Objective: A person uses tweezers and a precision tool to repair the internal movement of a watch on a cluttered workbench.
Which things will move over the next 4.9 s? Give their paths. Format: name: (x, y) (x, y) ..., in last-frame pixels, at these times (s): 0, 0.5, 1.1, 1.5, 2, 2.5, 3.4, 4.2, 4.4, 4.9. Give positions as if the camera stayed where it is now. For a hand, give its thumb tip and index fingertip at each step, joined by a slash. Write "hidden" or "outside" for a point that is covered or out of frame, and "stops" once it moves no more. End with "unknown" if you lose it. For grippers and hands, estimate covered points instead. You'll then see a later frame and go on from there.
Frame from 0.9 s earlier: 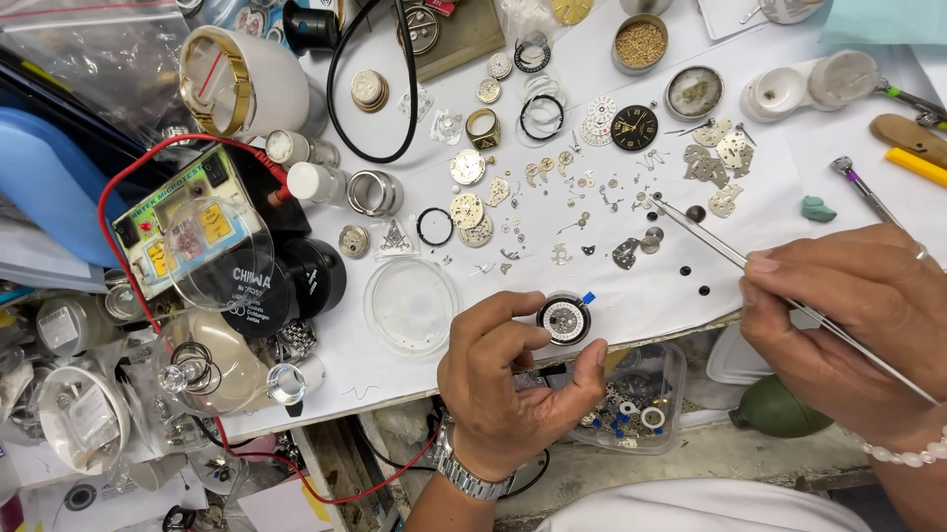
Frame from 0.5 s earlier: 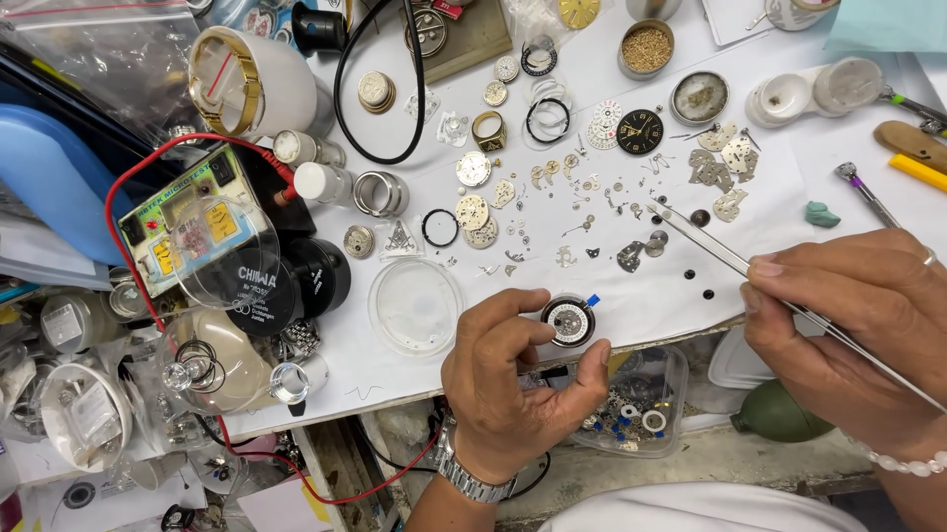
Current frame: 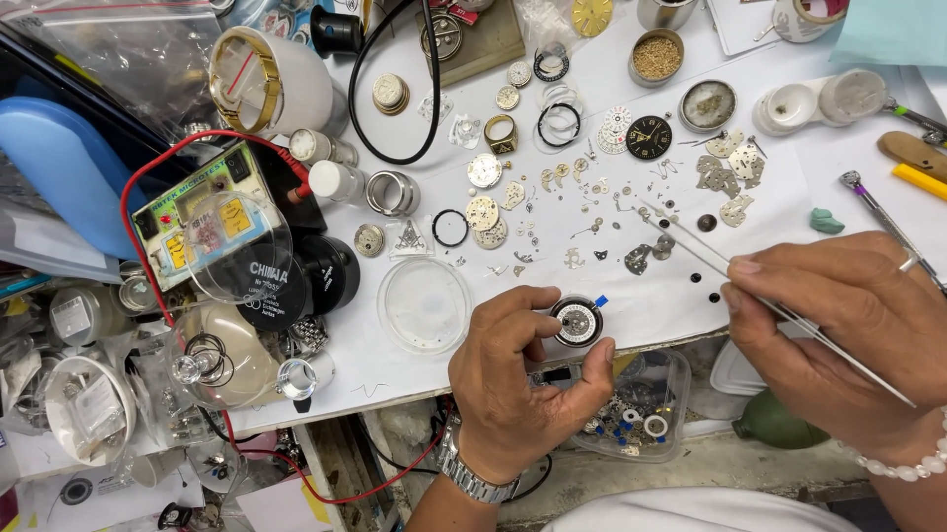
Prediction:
long steel tweezers: (775, 306) (792, 305) (815, 285) (788, 286) (791, 273) (775, 266) (681, 266) (648, 262) (722, 256) (815, 315)
left hand: (602, 337)/(547, 327) (598, 336)/(551, 336) (623, 350)/(532, 327) (613, 371)/(549, 374) (615, 368)/(554, 373) (606, 395)/(554, 399) (601, 402)/(555, 397) (603, 399)/(560, 395) (607, 401)/(557, 405) (617, 376)/(549, 410)
right hand: (731, 280)/(744, 269) (749, 288)/(769, 273) (788, 273)/(801, 260) (751, 263)/(765, 250) (752, 251)/(771, 237) (764, 280)/(769, 241) (659, 256)/(659, 244) (617, 246)/(615, 240) (718, 265)/(719, 243) (811, 317)/(816, 304)

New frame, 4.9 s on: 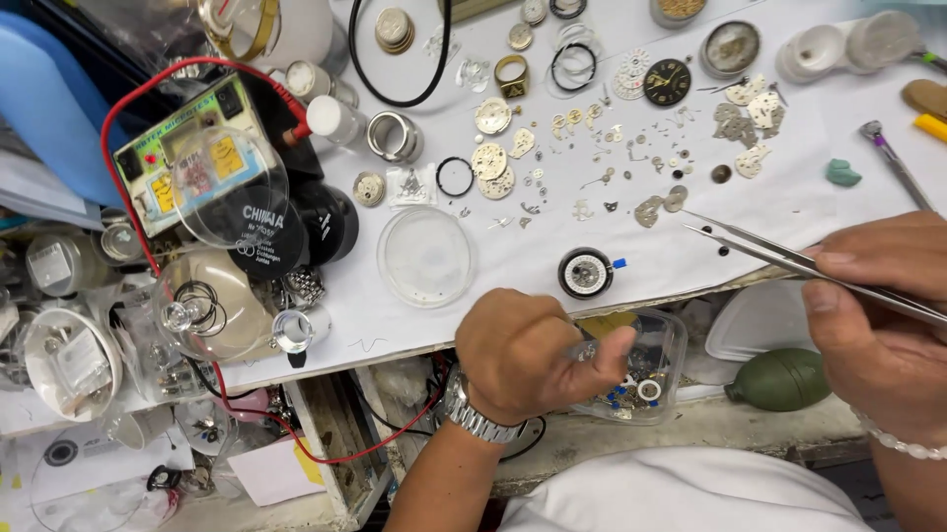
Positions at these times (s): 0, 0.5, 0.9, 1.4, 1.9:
long steel tweezers: (826, 272) (803, 292) (811, 291) (807, 305) (857, 281)
left hand: (628, 327)/(556, 362) (617, 332)/(553, 338) (627, 305)/(550, 291) (625, 291)/(558, 287) (628, 291)/(561, 280)
right hand: (822, 274)/(828, 261) (760, 270)/(774, 264) (779, 283)/(800, 271) (773, 290)/(793, 286) (822, 259)/(851, 254)

